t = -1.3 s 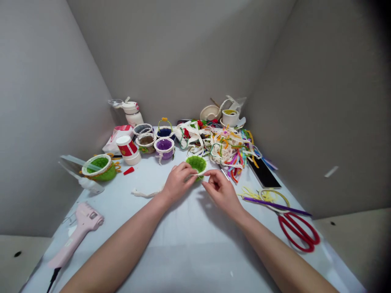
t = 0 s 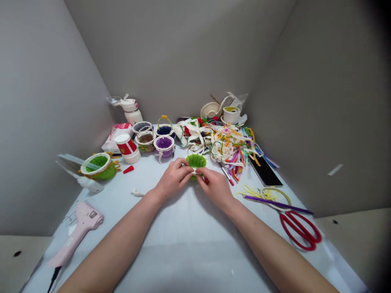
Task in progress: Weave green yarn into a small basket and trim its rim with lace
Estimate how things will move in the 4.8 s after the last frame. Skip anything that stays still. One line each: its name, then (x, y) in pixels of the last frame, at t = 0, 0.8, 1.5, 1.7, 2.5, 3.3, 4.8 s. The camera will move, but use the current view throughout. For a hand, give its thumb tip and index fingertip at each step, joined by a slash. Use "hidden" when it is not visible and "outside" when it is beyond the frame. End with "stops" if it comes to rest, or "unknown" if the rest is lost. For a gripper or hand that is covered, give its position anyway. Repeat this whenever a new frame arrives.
white braided lace trim: (142, 195) (142, 194) (146, 193) (146, 193) (145, 192) (146, 192) (155, 191)
left hand: (191, 173)/(194, 172) (191, 174)/(193, 172) (195, 173)/(197, 172) (196, 174)/(197, 174) (193, 163)/(193, 163) (193, 164)/(194, 164) (199, 174)/(200, 174)
right hand: (198, 176)/(195, 175) (198, 176)/(195, 173) (203, 178)/(202, 169) (207, 179)/(207, 172) (206, 165)/(200, 165) (204, 165)/(199, 165) (198, 161)/(198, 165)

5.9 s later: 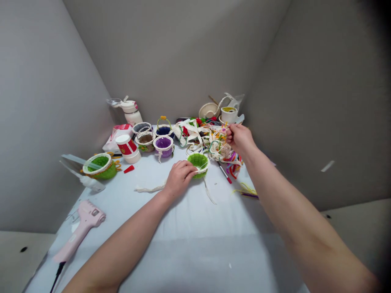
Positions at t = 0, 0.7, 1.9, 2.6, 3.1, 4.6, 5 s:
white braided lace trim: (154, 190) (144, 190) (140, 193) (143, 189) stops
right hand: (226, 124)/(230, 128) (199, 173)/(199, 173) (197, 173)/(197, 173) (209, 165)/(204, 164) (205, 164)/(200, 170) (201, 163)/(200, 170) (197, 165)/(198, 171)

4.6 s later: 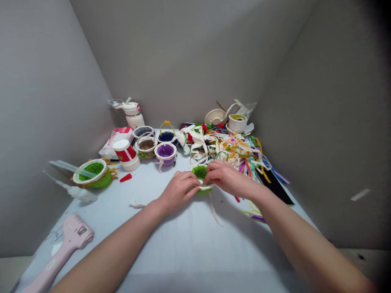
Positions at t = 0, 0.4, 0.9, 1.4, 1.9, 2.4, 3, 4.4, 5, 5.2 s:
white braided lace trim: (141, 206) (140, 206) (140, 206) (139, 206) (142, 207) (143, 208) (147, 213) (142, 215) stops
thin white thread: hidden hidden hidden hidden (198, 200) (203, 211) hidden hidden hidden hidden
left hand: (198, 187)/(200, 187) (198, 186)/(200, 187) (198, 186)/(199, 187) (196, 183)/(198, 185) (197, 183)/(198, 184) (198, 184)/(199, 185) (202, 190)/(204, 190) (203, 195)/(204, 194) (204, 195)/(205, 192) (205, 194)/(207, 192)
right hand: (207, 179)/(205, 186) (203, 180)/(203, 187) (205, 181)/(197, 178) (202, 187)/(200, 188) (188, 228)/(187, 235) (205, 289)/outside (210, 194)/(206, 188) (211, 198)/(207, 196) stops

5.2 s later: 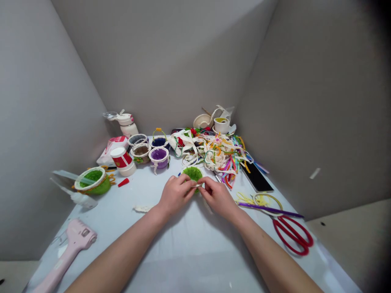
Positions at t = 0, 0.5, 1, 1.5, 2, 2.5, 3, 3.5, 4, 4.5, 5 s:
white braided lace trim: (143, 210) (144, 209) (142, 209) (144, 209) (143, 209) (144, 208) (139, 207) (167, 202) (167, 202) (143, 204) (143, 205)
left hand: (195, 187)/(197, 185) (195, 187)/(196, 186) (192, 182)/(192, 182) (192, 187)/(194, 187) (192, 188)/(195, 188) (193, 187)/(196, 187) (187, 176)/(188, 175) stops
right hand: (200, 188)/(198, 186) (200, 188)/(197, 187) (216, 178)/(212, 176) (208, 187)/(203, 185) (200, 187)/(197, 186) (199, 187)/(197, 186) (202, 175)/(199, 174) (197, 172)/(194, 175) (197, 173)/(194, 175) (198, 175)/(195, 178) (198, 175)/(196, 179)

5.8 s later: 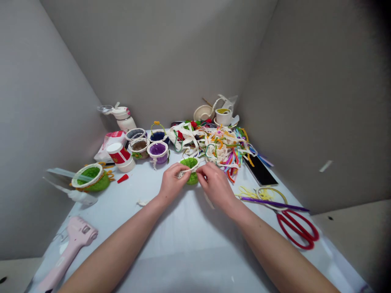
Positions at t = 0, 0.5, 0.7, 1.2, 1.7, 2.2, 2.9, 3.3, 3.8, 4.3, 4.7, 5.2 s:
left hand: (189, 171)/(190, 172) (192, 174)/(193, 175) (192, 176)/(194, 177) (188, 177)/(190, 178) (189, 179)/(190, 179) (189, 180)/(191, 181) (189, 180)/(191, 180) (188, 182)/(188, 175) (186, 182)/(188, 180) stops
right hand: (200, 173)/(196, 175) (195, 172)/(200, 167) (199, 168)/(198, 166) (191, 165)/(190, 169) (189, 167)/(188, 171) (201, 139)/(206, 140) (202, 151)/(204, 149) (192, 181)/(192, 181) (192, 182)/(191, 182) (191, 182)/(191, 183) (193, 182)/(193, 181) (199, 167)/(195, 174)

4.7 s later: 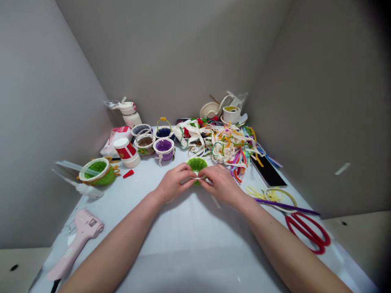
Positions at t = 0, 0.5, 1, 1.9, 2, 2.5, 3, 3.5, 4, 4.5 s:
thin white thread: hidden hidden hidden hidden hidden hidden hidden (194, 174) (192, 182) (200, 194)
left hand: (195, 180)/(198, 178) (194, 179)/(197, 178) (194, 179)/(198, 178) (194, 178)/(197, 179) (194, 178)/(197, 179) (194, 178)/(197, 178) (193, 175)/(196, 176) (192, 172)/(194, 173) (192, 173)/(193, 174) (195, 176)/(197, 177)
right hand: (200, 180)/(200, 179) (207, 165)/(202, 172) (204, 167)/(205, 175) (202, 168)/(203, 176) (201, 168)/(202, 176) (199, 167)/(200, 175) (200, 167)/(194, 169) (200, 172)/(196, 174) (189, 207)/(186, 213) (208, 243)/(212, 250)

